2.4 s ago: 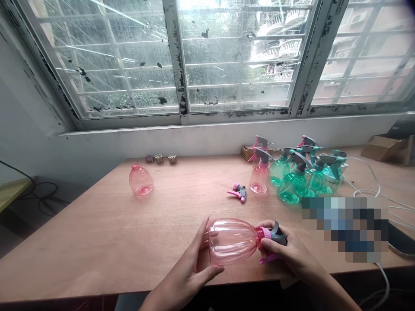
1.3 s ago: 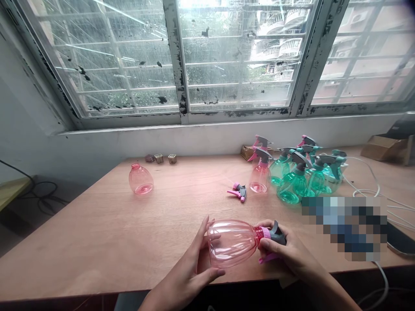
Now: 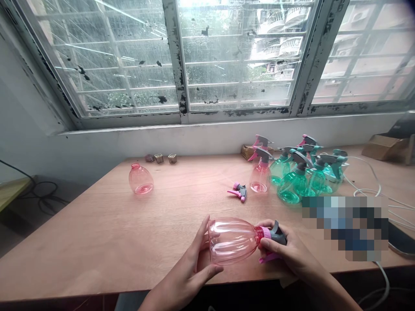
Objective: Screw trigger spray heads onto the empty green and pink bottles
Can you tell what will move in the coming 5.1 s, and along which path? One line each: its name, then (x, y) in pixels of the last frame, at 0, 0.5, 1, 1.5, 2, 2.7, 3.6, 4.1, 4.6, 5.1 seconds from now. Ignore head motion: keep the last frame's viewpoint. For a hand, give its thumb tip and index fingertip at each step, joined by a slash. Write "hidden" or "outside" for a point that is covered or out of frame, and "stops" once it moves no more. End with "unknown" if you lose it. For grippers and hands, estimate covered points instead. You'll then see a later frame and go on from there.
left hand: (219, 266)/(208, 217) (218, 265)/(207, 217) (220, 273)/(210, 222) (221, 271)/(208, 219) (220, 271)/(209, 218) (223, 267)/(210, 219) (219, 257)/(211, 218) (218, 253)/(212, 218) (222, 271)/(212, 222) (216, 258)/(209, 220)
right hand: (260, 239)/(258, 231) (260, 239)/(258, 232) (260, 239)/(258, 233) (259, 241)/(257, 235) (260, 242)/(258, 238) (260, 242)/(259, 240) (259, 238)/(259, 240) (259, 239)/(257, 239) (258, 246)/(257, 240) (259, 248)/(257, 240)

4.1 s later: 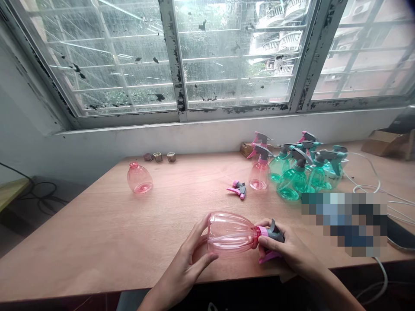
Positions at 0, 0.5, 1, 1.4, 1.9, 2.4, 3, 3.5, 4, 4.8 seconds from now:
pink translucent bottle: (231, 232) (231, 242) (230, 242) (233, 238) (235, 243) (233, 247) (235, 247) (239, 244) (259, 197) (268, 188)
gray and pink trigger spray head: (272, 234) (272, 238) (272, 239) (274, 235) (275, 236) (275, 238) (274, 236) (279, 230) (296, 189) (284, 164)
left hand: (217, 251)/(211, 216) (221, 269)/(211, 220) (215, 257)/(207, 218) (221, 267)/(208, 216) (219, 271)/(209, 219) (219, 273)/(210, 222) (229, 288)/(215, 222) (233, 285)/(214, 220) (227, 279)/(232, 242) (211, 249)/(216, 231)
right hand: (258, 236)/(257, 237) (257, 244)/(256, 237) (258, 246)/(256, 237) (260, 239)/(259, 236) (262, 241)/(258, 235) (260, 246)/(257, 237) (261, 229)/(258, 236) (278, 217)/(261, 221) (285, 186)/(291, 178) (278, 161)/(290, 154)

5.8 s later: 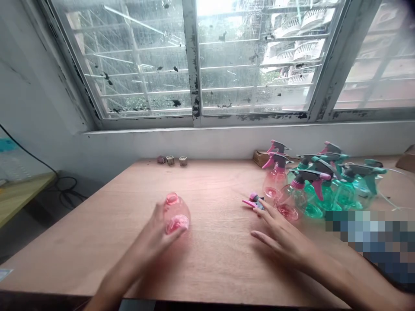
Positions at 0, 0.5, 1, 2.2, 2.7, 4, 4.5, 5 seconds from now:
pink translucent bottle: (175, 216) (199, 235) (206, 235) (223, 245) (231, 251) (232, 246) (234, 244) (233, 249)
gray and pink trigger spray head: (255, 203) (256, 217) (291, 274) (272, 255) (280, 259) hidden hidden hidden
left hand: (185, 222)/(173, 201) (205, 246)/(190, 218) (203, 248)/(204, 220) (223, 269)/(217, 227) (229, 277)/(211, 222) (211, 243)/(206, 218) (204, 220)/(220, 222) (232, 277)/(210, 217)
right hand: (255, 231)/(251, 210) (255, 222)/(249, 214) (285, 288)/(278, 260) (272, 267)/(266, 226) (269, 261)/(260, 244) unknown

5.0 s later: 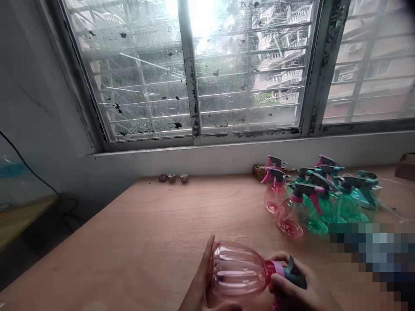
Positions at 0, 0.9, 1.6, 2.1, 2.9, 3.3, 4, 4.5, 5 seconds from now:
pink translucent bottle: (238, 270) (243, 275) (244, 274) (244, 275) (249, 275) (248, 275) (244, 271) stops
left hand: (238, 302)/(213, 236) (241, 308)/(217, 243) outside/(219, 242) outside/(215, 242) outside/(216, 242) outside/(217, 243) (238, 302)/(216, 240) (238, 305)/(218, 242) (238, 301)/(216, 240)

